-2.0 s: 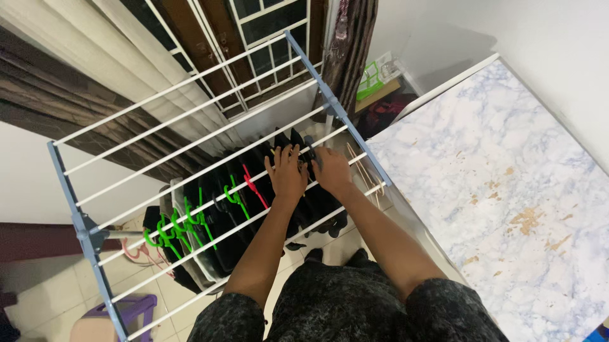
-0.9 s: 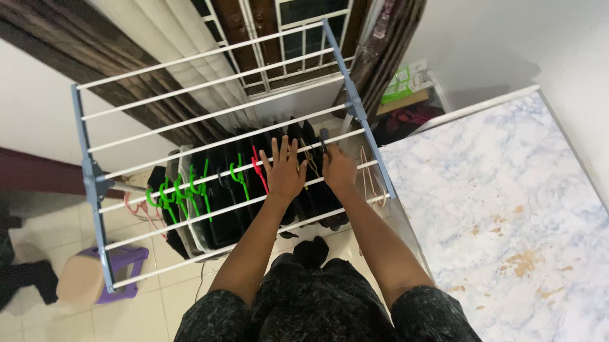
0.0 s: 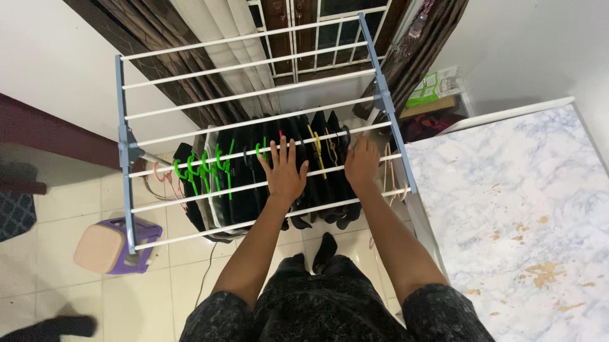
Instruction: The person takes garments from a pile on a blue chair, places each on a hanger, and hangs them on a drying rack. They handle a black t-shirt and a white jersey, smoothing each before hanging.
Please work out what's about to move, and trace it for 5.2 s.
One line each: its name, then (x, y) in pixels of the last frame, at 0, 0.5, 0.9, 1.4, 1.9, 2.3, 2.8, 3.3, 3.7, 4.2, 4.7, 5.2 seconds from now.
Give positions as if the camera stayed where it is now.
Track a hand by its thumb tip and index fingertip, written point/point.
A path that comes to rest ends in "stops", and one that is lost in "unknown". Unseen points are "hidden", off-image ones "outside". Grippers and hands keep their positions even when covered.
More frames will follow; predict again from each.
pink plastic hanger: (392, 177) (392, 177) (392, 177) (368, 185) (364, 193) (392, 255) (439, 335) outside outside outside outside outside
left hand: (306, 163)/(292, 140) (306, 205)/(295, 180) (314, 242)/(317, 220) (338, 251)/(344, 232) (351, 252)/(355, 232) (380, 271)/(381, 248) (428, 312)/(428, 307) (433, 326)/(439, 317) outside/(442, 332) outside outside outside
right hand: (351, 146)/(359, 133) (326, 197)/(334, 180) (333, 224)/(344, 205) (367, 223)/(377, 213) (380, 234)/(378, 227) (414, 295)/(415, 290) outside outside outside outside outside outside

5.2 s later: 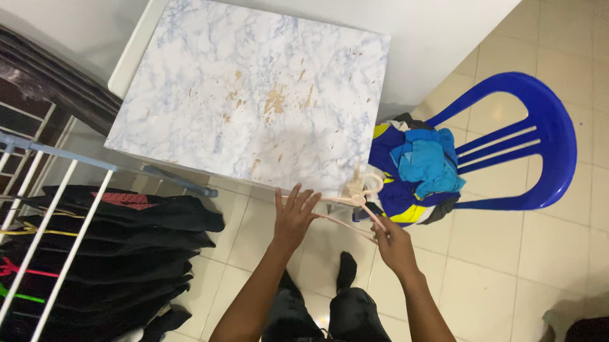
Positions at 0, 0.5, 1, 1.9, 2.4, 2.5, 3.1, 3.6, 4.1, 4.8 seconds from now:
pink plastic hanger: (348, 209) (371, 216) (354, 203) (322, 172) (359, 227) stops
white and red jersey: (373, 181) (373, 181) (373, 181) (373, 181) (373, 181) (373, 181) (373, 181) (373, 181) (431, 230) (444, 225)
navy and yellow jersey: (398, 190) (398, 190) (398, 190) (398, 190) (398, 190) (398, 190) (398, 190) (398, 190) (398, 190) (455, 200)
left hand: (318, 216)/(318, 192) (363, 246)/(344, 222) (362, 236)/(354, 212) (330, 209)/(319, 184) (335, 212)/(325, 187) (343, 216)/(333, 190) (424, 259)/(427, 246) (434, 269)/(422, 258) (433, 272)/(423, 263) (444, 247)/(440, 242)
right hand: (376, 225)/(374, 219) (406, 243)/(400, 239) (379, 221)/(373, 221) (339, 212)/(342, 193) (359, 214)/(353, 198) (370, 215)/(364, 200) (449, 244)/(443, 235) (446, 255)/(435, 236) (439, 247)/(432, 244) (482, 239)/(474, 234)

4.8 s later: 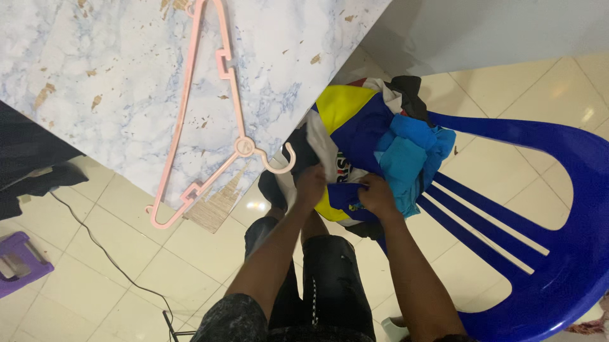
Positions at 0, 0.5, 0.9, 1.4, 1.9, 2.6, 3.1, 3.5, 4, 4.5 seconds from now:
white and red jersey: (328, 157) (355, 167) (365, 193) (355, 194) (342, 196) (299, 248) (264, 259) (227, 280) (200, 262) (192, 255)
navy and yellow jersey: (356, 138) (361, 121) (185, 176) stops
left hand: (324, 176)/(325, 168) (365, 209)/(369, 195) (348, 194)/(346, 177) (354, 198)/(356, 197) (332, 231)/(340, 228) (282, 327)/(289, 315) (206, 316)/(215, 296) (133, 336)/(137, 321) (64, 321)/(48, 314) (7, 291)/(8, 282)
right hand: (362, 188)/(361, 179) (378, 172)/(377, 175) (380, 200)/(375, 206) (380, 195)/(377, 186) (367, 189)/(378, 174) (288, 310)/(296, 275) outside/(255, 334) outside outside/(227, 336) outside/(216, 330)

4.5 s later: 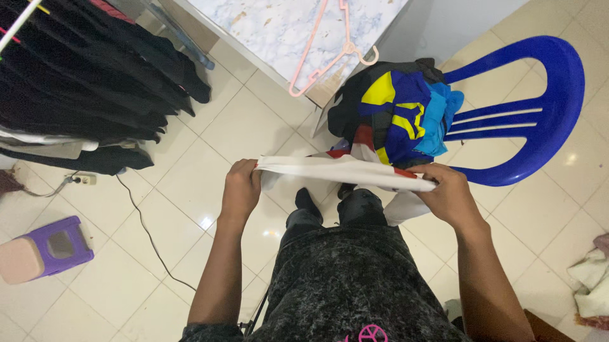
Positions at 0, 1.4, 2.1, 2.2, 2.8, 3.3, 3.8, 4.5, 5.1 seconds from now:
white and red jersey: (344, 171) (341, 164) (331, 163) (331, 164) (328, 171) (348, 183) (318, 196) (297, 155) (273, 129)
left hand: (259, 168)/(260, 162) (278, 189)/(272, 177) (259, 192)/(262, 188) (265, 194)/(269, 193) (273, 194)/(271, 193) (335, 196)/(341, 189) (312, 201)/(320, 191) (243, 183)/(242, 186) (218, 173)/(213, 154)
right hand: (413, 188)/(409, 168) (400, 138)/(397, 137) (394, 146)/(388, 135) (391, 142)/(385, 133) (381, 162)/(379, 162) (357, 206)/(352, 207) (337, 169)/(325, 167) (338, 104)/(329, 103) (313, 84)/(310, 80)

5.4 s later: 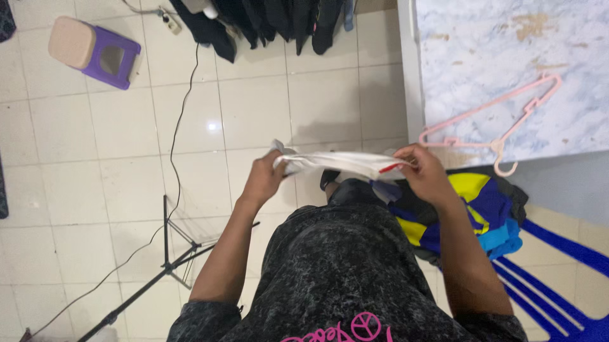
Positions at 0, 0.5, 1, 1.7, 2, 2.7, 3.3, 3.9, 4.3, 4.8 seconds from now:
pink plastic hanger: (492, 125) (492, 125) (492, 125) (492, 125) (492, 125) (492, 125) (456, 141) (440, 150) (473, 142) (507, 100)
white and red jersey: (340, 164) (311, 111) (298, 21) outside outside outside outside stops
left hand: (286, 163)/(289, 157) (257, 125)/(260, 119) (254, 55)/(260, 63) outside outside outside (450, 8)/outside (440, 80)/(479, 61) (452, 79)/(486, 59) (492, 65)/(497, 74)
right hand: (398, 167)/(397, 159) (365, 138)/(366, 134) (376, 95)/(374, 82) (493, 93)/(496, 84) (574, 58)/(580, 56) outside (491, 134)/(514, 142) (437, 155)/(439, 166) (471, 155)/(468, 158) (504, 115)/(521, 123)

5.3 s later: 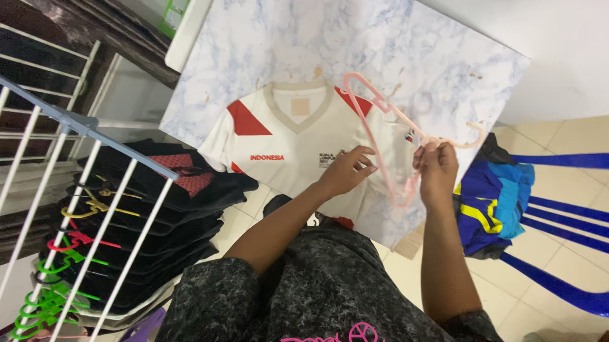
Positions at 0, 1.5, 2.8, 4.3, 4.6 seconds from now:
pink plastic hanger: (395, 138) (361, 87) (314, 109) (312, 83) (326, 77)
white and red jersey: (304, 150) (333, 158) (320, 161) (331, 161) (333, 155)
left hand: (370, 168)/(368, 155) (300, 101)/(300, 104) (334, 112)/(337, 104) (325, 104)/(329, 92) (297, 106)/(297, 94)
right hand: (431, 142)/(426, 148) (383, 77)/(384, 78) (365, 113)/(357, 110) (346, 111)/(347, 99) (355, 96)/(356, 91)

